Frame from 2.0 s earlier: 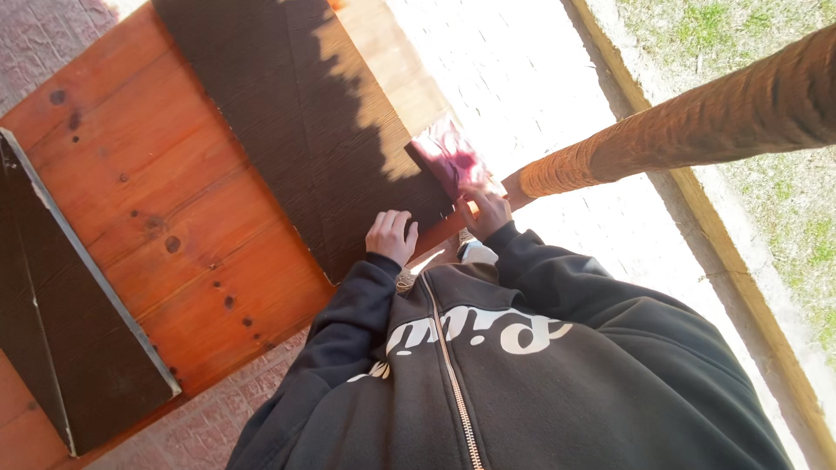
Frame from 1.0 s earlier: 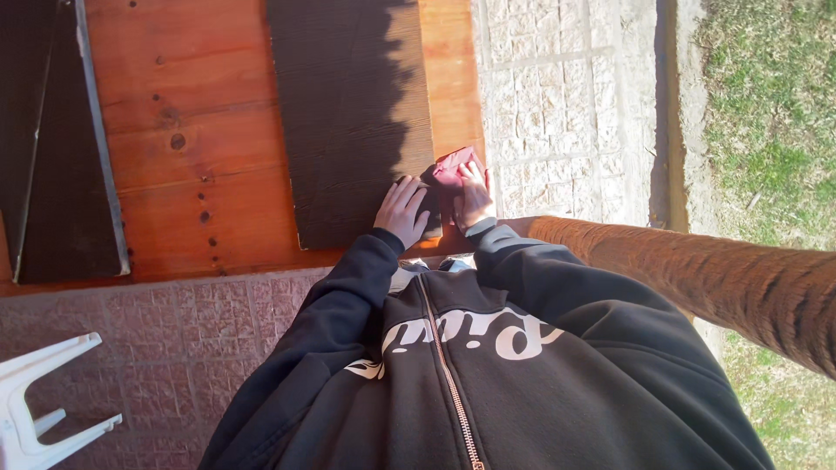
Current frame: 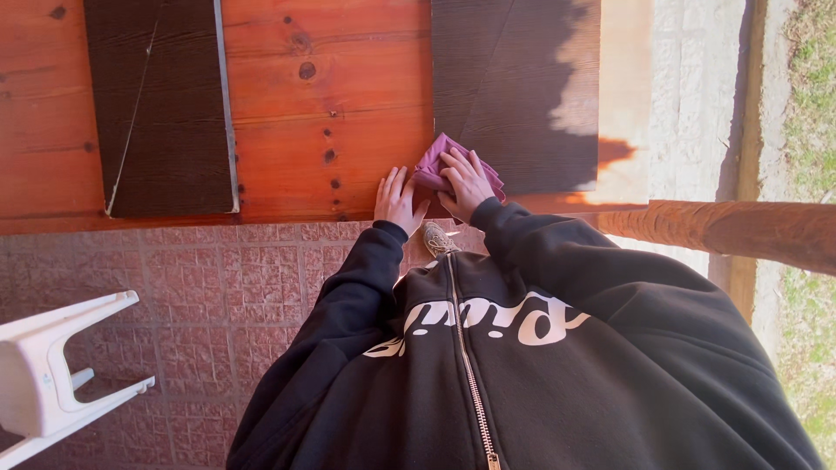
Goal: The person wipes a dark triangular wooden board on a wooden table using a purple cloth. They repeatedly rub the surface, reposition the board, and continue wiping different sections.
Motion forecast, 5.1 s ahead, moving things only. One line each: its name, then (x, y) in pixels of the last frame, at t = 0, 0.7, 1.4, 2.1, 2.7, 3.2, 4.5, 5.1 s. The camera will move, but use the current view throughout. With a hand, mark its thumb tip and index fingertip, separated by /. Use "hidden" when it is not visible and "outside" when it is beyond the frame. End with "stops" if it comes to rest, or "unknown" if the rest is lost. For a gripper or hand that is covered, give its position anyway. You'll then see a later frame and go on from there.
purple cloth: (456, 170) (449, 158) (452, 132) (458, 126) (462, 117) (469, 126) (472, 96) (479, 105)
left hand: (428, 201)/(415, 178) (432, 185)/(424, 164) (438, 187)/(427, 163) (443, 176)/(428, 147) stops
right hand: (442, 194)/(441, 173) (436, 180)/(425, 161) (433, 157)/(428, 136) (435, 152)/(425, 123) (442, 140)/(431, 118) (450, 151)/(438, 130) (447, 119)/(441, 94) (459, 130)/(449, 111)

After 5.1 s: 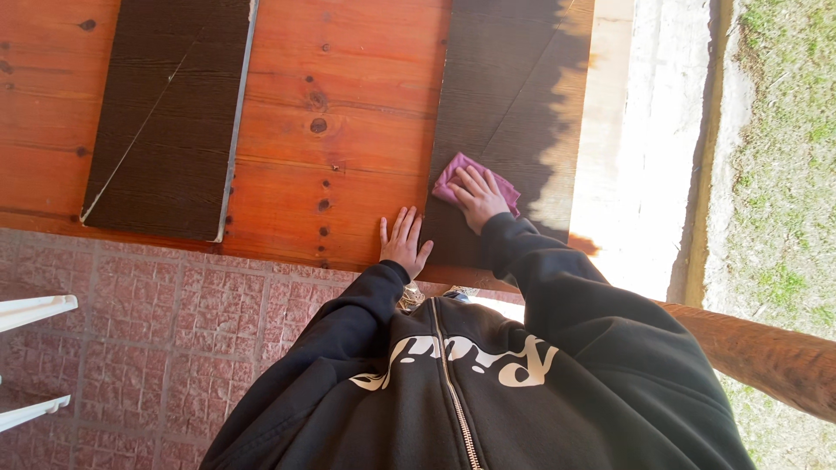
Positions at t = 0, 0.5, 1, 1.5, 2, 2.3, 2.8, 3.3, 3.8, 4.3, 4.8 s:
purple cloth: (474, 185) (448, 184) (467, 188) (453, 182) (465, 163) (454, 171) (447, 163) (463, 154) (452, 167) (454, 151) (465, 142)
left hand: (432, 243)/(422, 217) (433, 241)/(423, 215) (431, 242)/(421, 217) (432, 234)/(418, 207) (435, 213)/(425, 183) (434, 213)/(425, 180) stops
right hand: (453, 204)/(446, 185) (427, 203)/(420, 182) (448, 208)/(438, 190) (434, 205)/(426, 184) (440, 180)/(441, 158) (429, 185)/(432, 161) (425, 179)/(424, 158) (441, 172)/(440, 149) (433, 183)/(430, 161) (431, 169)/(431, 147) (443, 161)/(442, 140)

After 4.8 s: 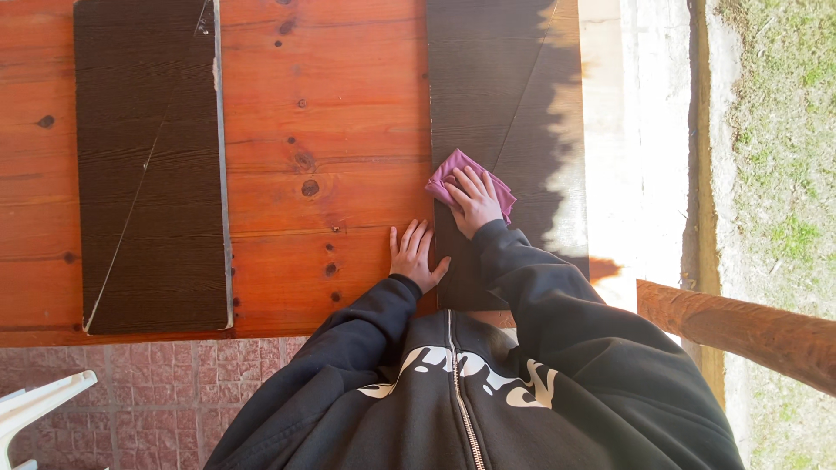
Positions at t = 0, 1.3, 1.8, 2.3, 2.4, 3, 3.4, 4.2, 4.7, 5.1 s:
purple cloth: (469, 184) (464, 200) (464, 191) (462, 188) (461, 185) (457, 176) (472, 171) (466, 168) (478, 158) (479, 156)
left hand: (448, 258)/(432, 230) (449, 259)/(433, 229) (448, 258)/(432, 230) (448, 259)/(432, 229) (448, 258)/(432, 228) (447, 253)/(430, 226) (441, 215)/(428, 191) stops
right hand: (449, 206)/(444, 186) (446, 223)/(437, 202) (445, 216)/(439, 194) (443, 211)/(438, 190) (442, 209)/(438, 188) (440, 198)/(436, 177) (451, 193)/(447, 172) (449, 192)/(443, 171) (458, 179)/(453, 156) (456, 181)/(451, 158)

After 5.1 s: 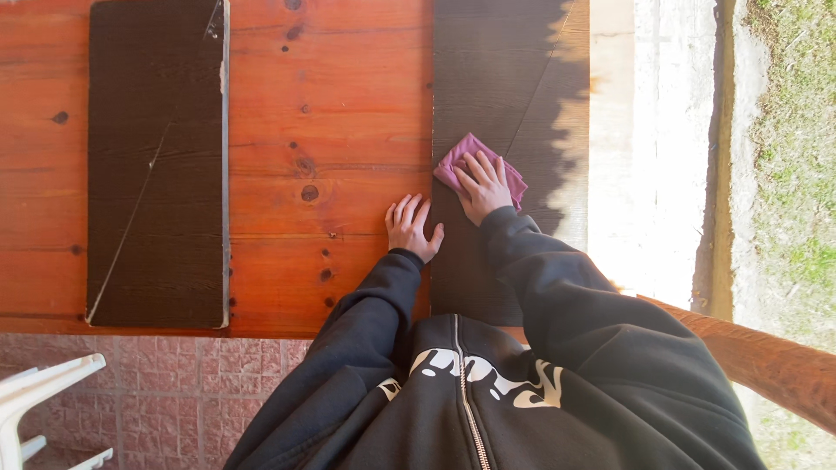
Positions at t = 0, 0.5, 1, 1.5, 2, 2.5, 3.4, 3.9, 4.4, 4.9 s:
purple cloth: (479, 170) (477, 185) (470, 162) (479, 164) (466, 154) (488, 143) (482, 136) (474, 144) (481, 126) (492, 126)
left hand: (440, 226)/(431, 201) (442, 204)/(424, 174) (443, 201)/(428, 176) (445, 200)/(431, 181) (442, 202)/(430, 176) (442, 199)/(431, 177) (441, 198)/(431, 178) (441, 198)/(430, 176) (450, 176)/(427, 148) (455, 170)/(433, 139)
right hand: (456, 193)/(451, 170) (461, 208)/(449, 189) (452, 184)/(443, 163) (466, 190)/(452, 170) (448, 184)/(438, 162) (467, 170)/(457, 150) (461, 160)/(454, 140) (457, 170)/(446, 150) (460, 152)/(454, 131) (476, 152)/(465, 132)

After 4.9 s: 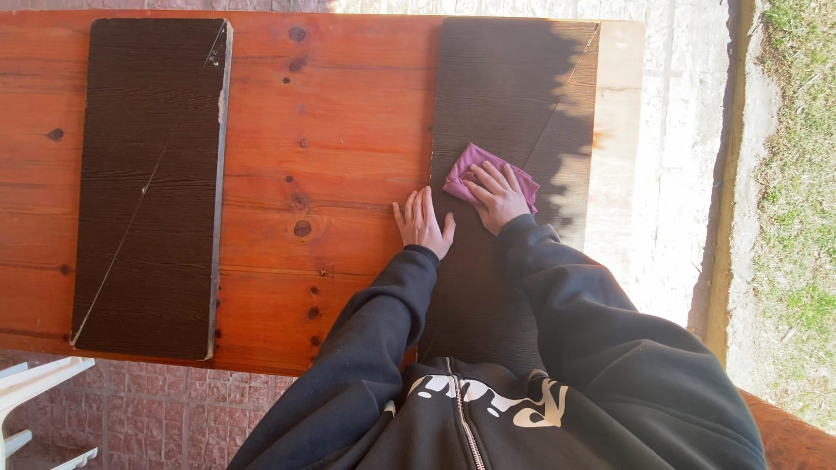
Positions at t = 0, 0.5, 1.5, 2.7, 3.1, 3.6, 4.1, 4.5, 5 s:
purple cloth: (490, 178) (479, 176) (492, 175) (464, 158) (469, 165) (464, 148) (478, 142) (464, 150) (480, 132)
right hand: (472, 201)/(462, 181) (463, 197)/(453, 180) (473, 198)/(464, 179) (444, 182)/(436, 159) (452, 189)/(442, 170) (445, 173)/(438, 151) (457, 168)/(451, 147) (446, 176)/(437, 154) (457, 159)/(452, 137)

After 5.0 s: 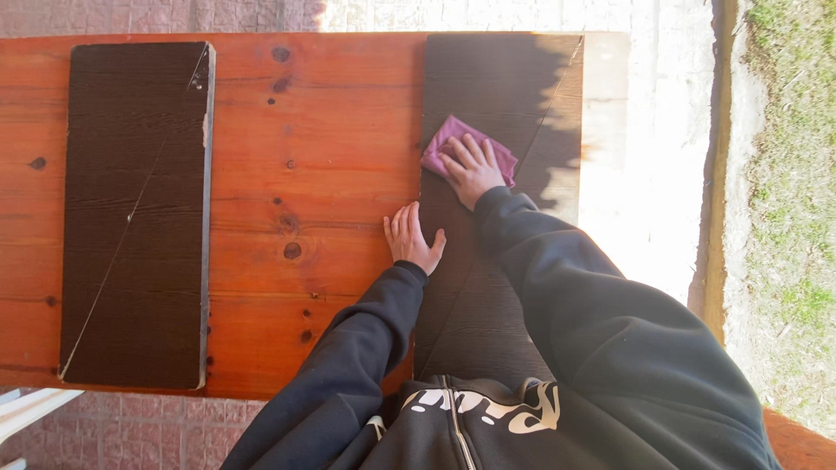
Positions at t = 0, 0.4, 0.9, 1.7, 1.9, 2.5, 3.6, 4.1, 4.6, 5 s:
purple cloth: (468, 151) (474, 172) (479, 178) (484, 173) (489, 166) (495, 152) (469, 132) (466, 146) (444, 152) (464, 145)
left hand: (441, 234)/(417, 204) (444, 211)/(417, 181) stops
right hand: (446, 179)/(440, 157) (453, 193)/(446, 174) (459, 198)/(451, 182) (462, 192)/(455, 174) (469, 186)/(462, 167) (470, 170)/(467, 153) (446, 154)/(441, 133) (444, 169)/(437, 150) (426, 176)/(415, 156) (443, 169)/(435, 149)

